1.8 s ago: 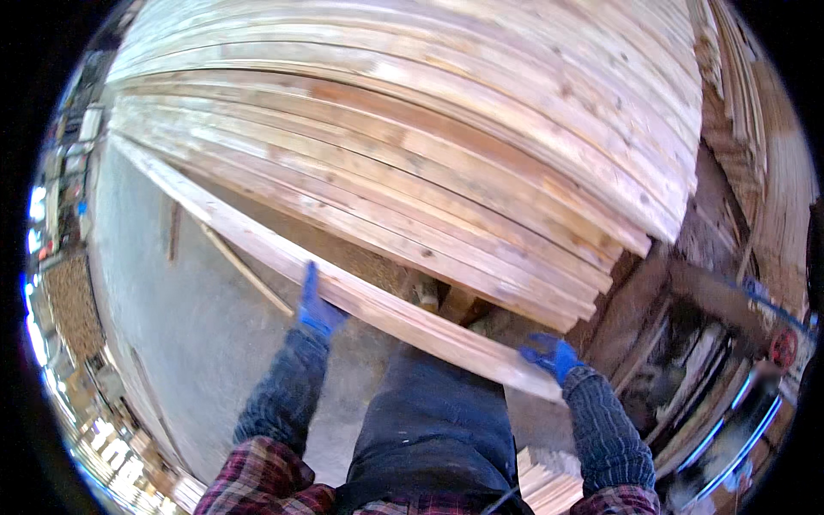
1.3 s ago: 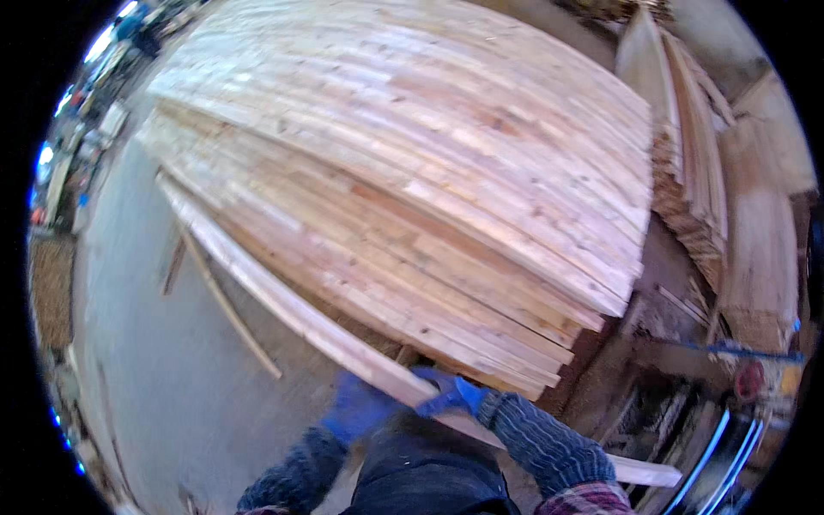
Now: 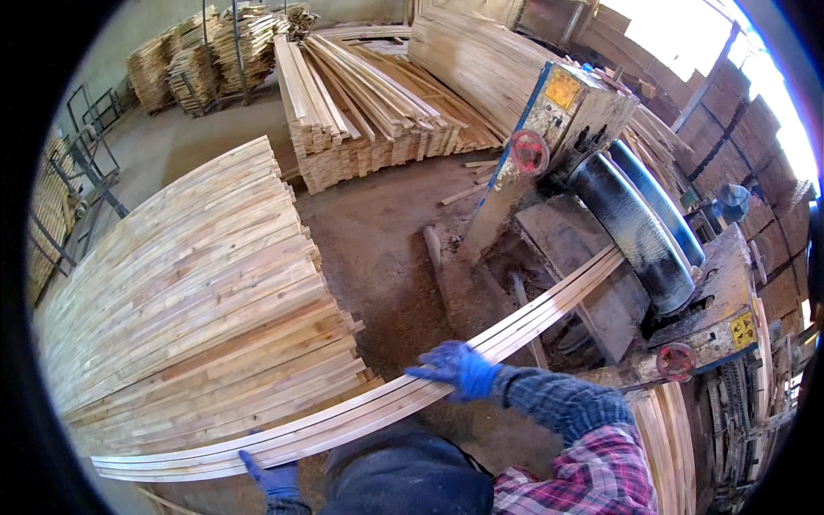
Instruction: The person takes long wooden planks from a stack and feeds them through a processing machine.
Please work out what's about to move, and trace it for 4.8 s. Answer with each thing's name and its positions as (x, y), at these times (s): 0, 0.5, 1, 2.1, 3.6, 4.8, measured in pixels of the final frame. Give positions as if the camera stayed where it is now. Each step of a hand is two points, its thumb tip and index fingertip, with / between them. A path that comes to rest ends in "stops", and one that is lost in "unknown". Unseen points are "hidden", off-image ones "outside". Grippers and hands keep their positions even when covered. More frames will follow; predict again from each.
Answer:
bundle of long wooden planks: (360, 415) (353, 429) (386, 433) (520, 358) hidden hidden
bundle of long wooden planks: (219, 422) (219, 422) (219, 422) (219, 422) (187, 462) (349, 407)
left hand: (241, 453)/(258, 432) (284, 481)/(251, 443) (343, 481)/(321, 435) (236, 432)/(241, 438) (248, 472)/(249, 461) (337, 439)/(315, 397)
right hand: (445, 395)/(409, 370) (463, 393)/(423, 369) (451, 366)/(438, 342) (376, 373)/(384, 374) (285, 464)/(278, 449) (430, 396)/(397, 361)

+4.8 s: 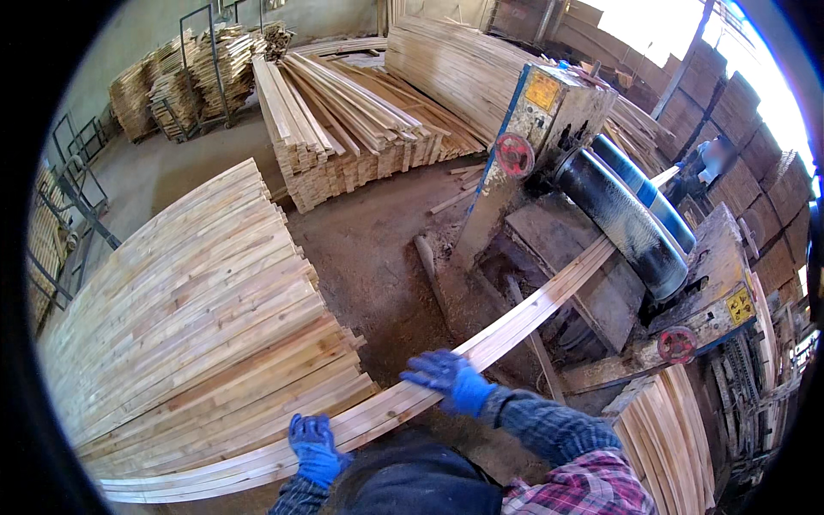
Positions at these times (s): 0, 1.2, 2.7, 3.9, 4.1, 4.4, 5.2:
bundle of long wooden planks: (360, 422) (357, 480) (504, 338) hidden hidden hidden hidden
bundle of long wooden planks: (219, 431) (219, 431) (214, 441) (175, 474) (168, 478) (176, 481) (336, 454)
left hand: (352, 454)/(326, 416) (401, 467)/(385, 430) (222, 458)/(238, 449) (243, 473)/(262, 463) (339, 475)/(342, 466) (268, 493)/(253, 469) (263, 507)/(237, 475)
right hand: (439, 404)/(404, 373) (395, 371)/(388, 356) (382, 386)/(384, 379) (251, 430)/(253, 424) (227, 491)/(224, 469) (311, 479)/(296, 457) (461, 406)/(425, 386)

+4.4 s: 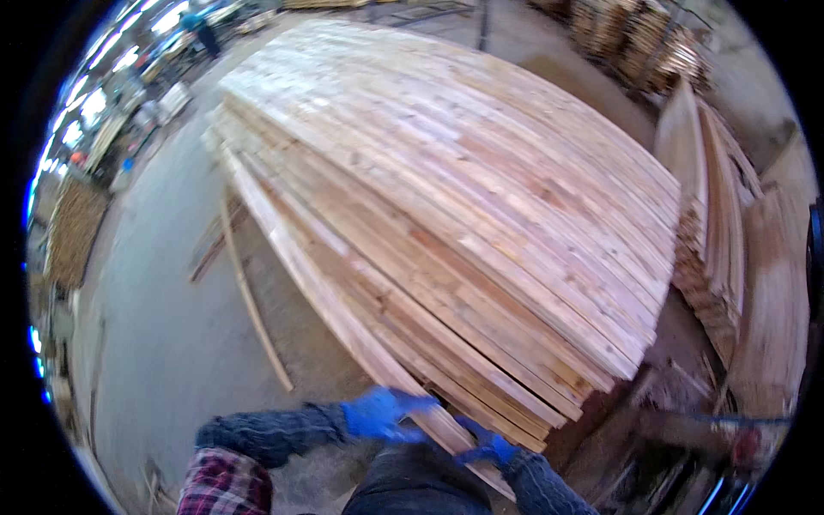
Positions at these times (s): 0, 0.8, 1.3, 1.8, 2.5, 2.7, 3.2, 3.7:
bundle of long wooden planks: (354, 335) outside outside outside outside outside outside outside
left hand: (417, 437)/(433, 402) (379, 420)/(412, 387) (505, 503)/(543, 469) (397, 426)/(432, 382) (404, 470)/(448, 439) (402, 467)/(440, 437) (467, 514)/(502, 479) (396, 358)/(398, 366)
right hand: (455, 460)/(457, 417) outside/(590, 506) (555, 508)/(566, 489) outside/(619, 495) outside/(559, 510) outside/(579, 510) (539, 494)/(539, 476) (548, 472)/(549, 460)

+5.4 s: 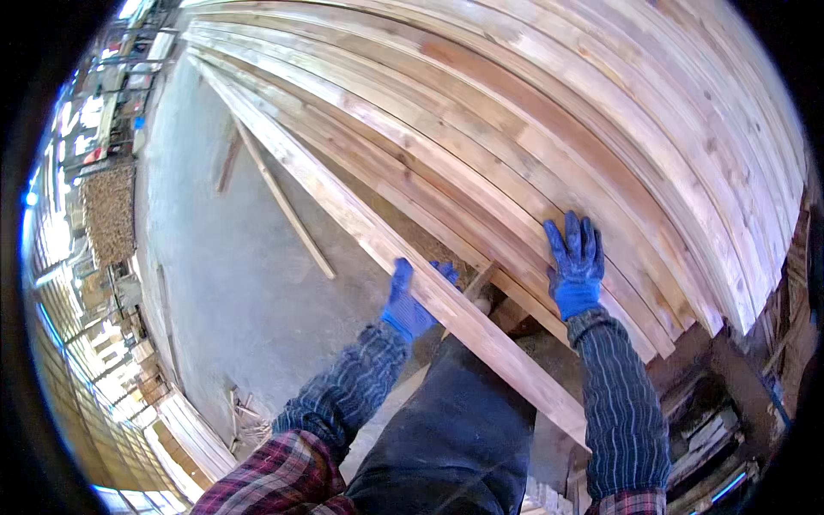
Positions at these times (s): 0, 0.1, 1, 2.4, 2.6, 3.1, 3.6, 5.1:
bundle of long wooden planks: (367, 229) (354, 230) (232, 289) (449, 428) (534, 488) outside (598, 466) (603, 471)
left hand: (390, 256)/(429, 258) (391, 261)/(433, 263) (367, 326)/(466, 293) (283, 204)/(345, 189) (302, 229)/(363, 214) (265, 358)/(351, 296) (567, 465)/(575, 432) (463, 415)/(509, 383)
right hand: (550, 259)/(540, 218) (554, 261)/(544, 221) (561, 487)/(564, 461) (574, 512)/(605, 479) (588, 510)/(615, 491) (640, 508)/(664, 501) (623, 495)/(654, 481) (673, 465)/(684, 452)

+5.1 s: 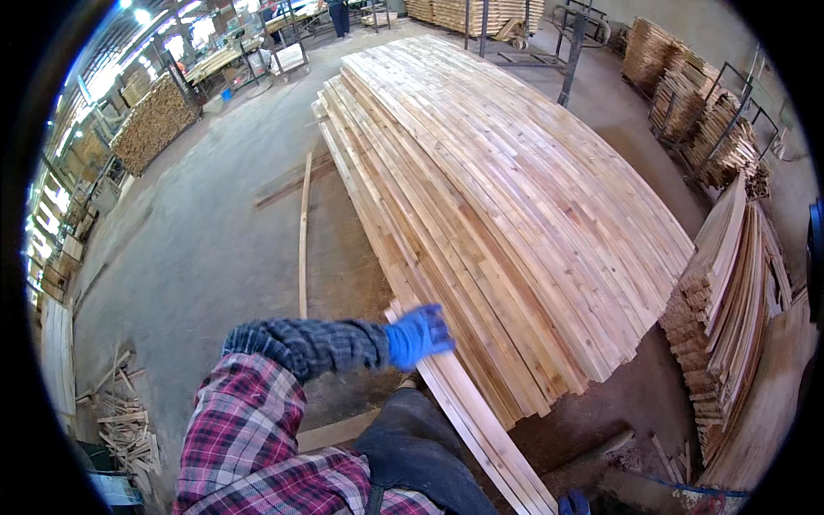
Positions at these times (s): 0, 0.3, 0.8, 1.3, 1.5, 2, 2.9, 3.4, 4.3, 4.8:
bundle of long wooden planks: (496, 444) (507, 504) outside hidden hidden hidden hidden hidden hidden hidden
bundle of long wooden planks: (393, 245) (393, 245) (393, 245) (414, 271) (410, 271) (394, 260) (391, 219) (379, 214) (437, 349) (518, 462)
left hand: (413, 363)/(448, 342) (432, 397)/(459, 378) (426, 300)/(420, 315) (425, 294)/(427, 305) (418, 296)/(421, 311) (410, 316)/(417, 331) (395, 285)/(434, 302) (444, 343)/(457, 357) (374, 297)/(404, 284) (426, 360)/(470, 339)
right hand: (563, 501)/(571, 493) (550, 470)/(559, 456) (511, 467)/(516, 458) (477, 408)/(490, 392) (481, 347)/(502, 323) (484, 336)/(498, 314) (459, 398)/(482, 361) (404, 273)/(418, 262) (468, 475)/(494, 431) outside/(564, 504)

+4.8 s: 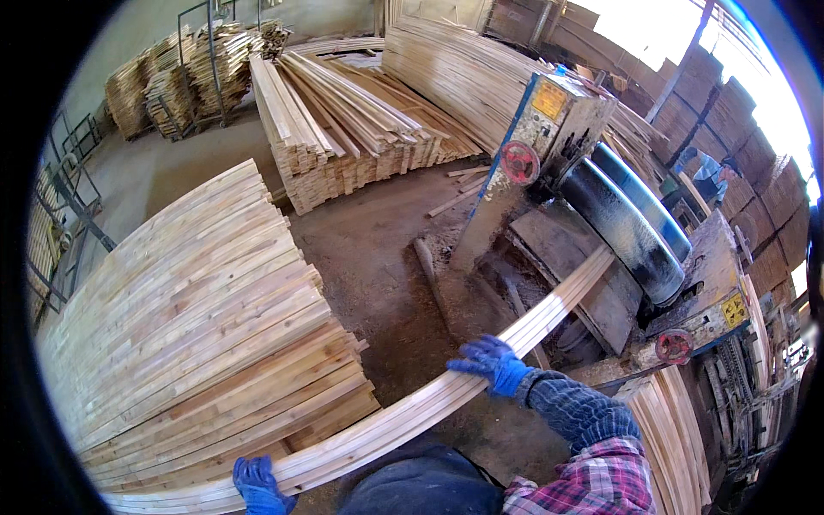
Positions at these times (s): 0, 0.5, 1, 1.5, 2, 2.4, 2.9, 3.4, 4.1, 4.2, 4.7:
bundle of long wooden planks: (380, 431) (417, 409) (407, 417) (366, 457) (388, 450) (424, 427) (424, 427) hidden hidden hidden hidden
long wooden plank: hidden hidden hidden hidden hidden (203, 472) (242, 466) (234, 491) (212, 499) (217, 497) (198, 498)
long pale wooden plank: hidden hidden hidden hidden hidden (216, 453) (216, 453) (216, 453) (198, 482) (201, 487) (192, 490)
left hand: (296, 492)/(268, 458) (405, 447)/(378, 402) (329, 485)/(305, 451) (299, 508)/(268, 472) (346, 488)/(322, 455) (250, 474)/(246, 463) (274, 443)/(277, 439) (288, 479)/(291, 474) (262, 487)/(263, 477) (245, 486)/(256, 473) (234, 477)/(246, 466)
right hand: (483, 386)/(448, 362) (445, 401)/(408, 384) (486, 377)/(459, 347) (457, 407)/(424, 388) (391, 412)/(373, 398) (366, 422)/(355, 407) (359, 427)/(350, 415) (301, 426)/(275, 415) (293, 466)/(288, 453) (284, 477)/(267, 461) (265, 485)/(241, 456)

